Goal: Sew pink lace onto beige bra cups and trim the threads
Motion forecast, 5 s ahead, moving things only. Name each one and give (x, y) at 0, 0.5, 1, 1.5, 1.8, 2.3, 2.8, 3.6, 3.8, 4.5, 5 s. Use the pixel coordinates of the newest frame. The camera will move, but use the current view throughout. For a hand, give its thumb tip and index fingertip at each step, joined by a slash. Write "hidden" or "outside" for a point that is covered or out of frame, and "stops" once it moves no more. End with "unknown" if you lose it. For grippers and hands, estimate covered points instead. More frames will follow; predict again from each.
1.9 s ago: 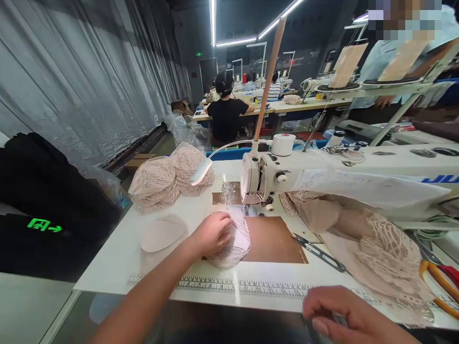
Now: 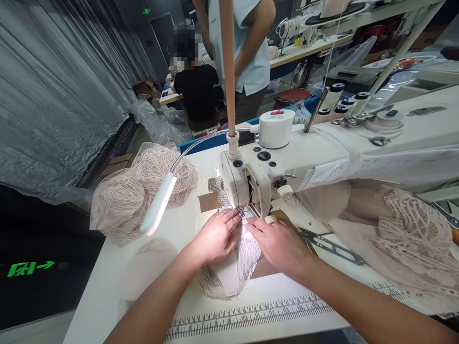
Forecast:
beige bra cup with pink lace: (232, 260) (225, 249) (222, 248) (223, 246) (224, 248) (224, 247) (221, 246) stops
left hand: (236, 237)/(244, 221) (242, 250)/(242, 246) (234, 246)/(233, 252) (231, 244)/(228, 251) (232, 244)/(229, 251) (236, 251)/(237, 255) (226, 252)/(236, 257) (240, 264)/(243, 260) (236, 261)/(242, 258) (228, 253)/(241, 252) (227, 253)/(240, 249)
right hand: (263, 233)/(247, 227) (264, 231)/(254, 234) (262, 253)/(247, 250) (265, 259)/(250, 255) (272, 275)/(258, 271) (269, 275)/(258, 273) (261, 274)/(253, 275) (256, 273)/(244, 266) (256, 273)/(246, 268) (256, 270)/(249, 270) (256, 270)/(246, 268)

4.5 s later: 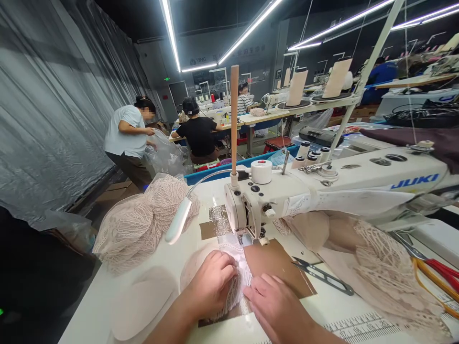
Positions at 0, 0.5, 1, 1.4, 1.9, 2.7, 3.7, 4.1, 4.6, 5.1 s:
beige bra cup with pink lace: (222, 273) (220, 274) (218, 266) (217, 265) (217, 267) (220, 273) (217, 258) (215, 250) (214, 250) (211, 244)
left hand: (228, 280)/(241, 278) (228, 280)/(240, 276) (237, 283)/(247, 276) (244, 286)/(250, 279) (244, 286)/(251, 277) (236, 267)/(244, 253) (227, 256)/(239, 242) (235, 263)/(247, 254) (233, 265)/(245, 254) (231, 258)/(244, 249)
right hand: (256, 300)/(249, 300) (256, 299)/(246, 297) (255, 299)/(246, 292) (255, 298)/(247, 293) (266, 284)/(255, 281) (269, 281)/(254, 280) (261, 261)/(252, 263) (258, 257)/(247, 252) (259, 261)/(247, 260) (257, 257)/(244, 252)

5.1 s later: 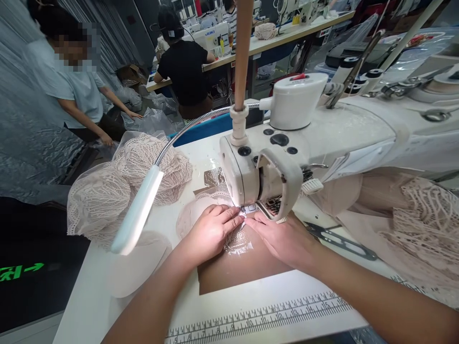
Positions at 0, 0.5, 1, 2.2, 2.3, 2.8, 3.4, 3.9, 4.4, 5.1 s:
beige bra cup with pink lace: (207, 215) (203, 210) (207, 216) (226, 253) (226, 251) (222, 238) (219, 227) (218, 224) (216, 222) (214, 220)
left hand: (231, 228)/(246, 218) (229, 219)/(243, 210) (225, 220)/(231, 208) (235, 234)/(246, 219) (234, 234)/(246, 219) (232, 231)/(245, 217) (236, 228)/(243, 214) (236, 226)/(242, 214) (243, 240)/(248, 227) (240, 239)/(245, 220)

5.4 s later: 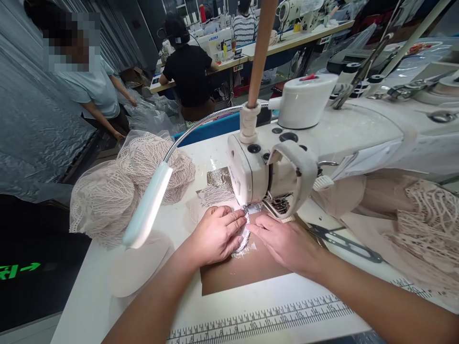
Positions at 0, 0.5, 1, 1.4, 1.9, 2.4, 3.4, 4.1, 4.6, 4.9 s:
beige bra cup with pink lace: (217, 220) (217, 219) (217, 219) (217, 219) (215, 218) (213, 215) (199, 207) (192, 212) stops
beige bra cup with pink lace: (140, 266) (140, 266) (140, 266) (140, 266) (140, 266) (140, 266) (140, 266) (145, 281) (203, 281) (243, 281)
left hand: (244, 237)/(249, 218) (246, 236)/(245, 215) (246, 237)/(246, 240) (246, 243)/(252, 230) (244, 243)/(250, 230) (245, 242)/(251, 229) (217, 208)/(224, 200) (137, 252)/(125, 236) unknown
right hand: (264, 232)/(251, 230) (265, 222)/(249, 216) (256, 227)/(251, 227) (262, 229)/(252, 229) (263, 224)/(249, 219) (265, 229)/(250, 226) (264, 225)/(250, 226) (264, 226)/(248, 226) (267, 228)/(253, 232) (271, 227)/(255, 226)

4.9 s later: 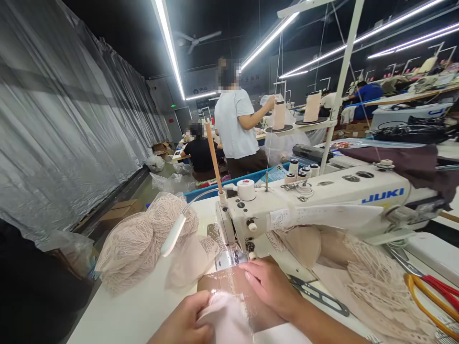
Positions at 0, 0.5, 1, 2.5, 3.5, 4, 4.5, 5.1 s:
beige bra cup with pink lace: (228, 322) (229, 304) (236, 319) (238, 324) (231, 308) (223, 298) (224, 300) (224, 302)
left hand: (209, 334)/(207, 326) (214, 277)/(208, 279) (222, 281)/(214, 288) (228, 274)/(232, 276) (233, 282)/(235, 273) (228, 280)/(236, 273) (234, 283)/(238, 271) (235, 287)/(236, 275)
right hand: (250, 270)/(240, 271) (246, 304)/(246, 312) (242, 298)/(239, 294) (247, 283)/(248, 290) (243, 277)/(239, 268) (250, 267)/(241, 266) (249, 272)/(243, 276) (251, 271)/(242, 271)

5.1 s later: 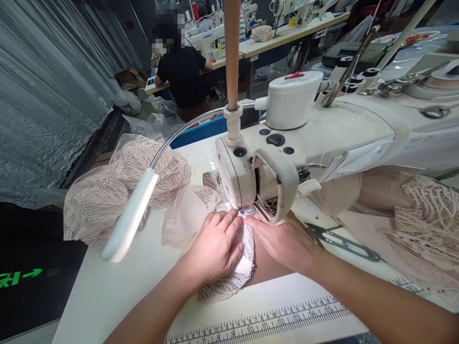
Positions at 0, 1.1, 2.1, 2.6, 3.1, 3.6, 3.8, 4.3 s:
beige bra cup with pink lace: (229, 256) (228, 255) (227, 252) (225, 246) (221, 237) (218, 231) stops
left hand: (243, 244)/(242, 229) (240, 245)/(246, 231) (238, 242)/(247, 227) (237, 236)/(245, 222) (234, 232)/(243, 216) (238, 245)/(244, 223) (237, 243)/(245, 225) (236, 237)/(245, 222)

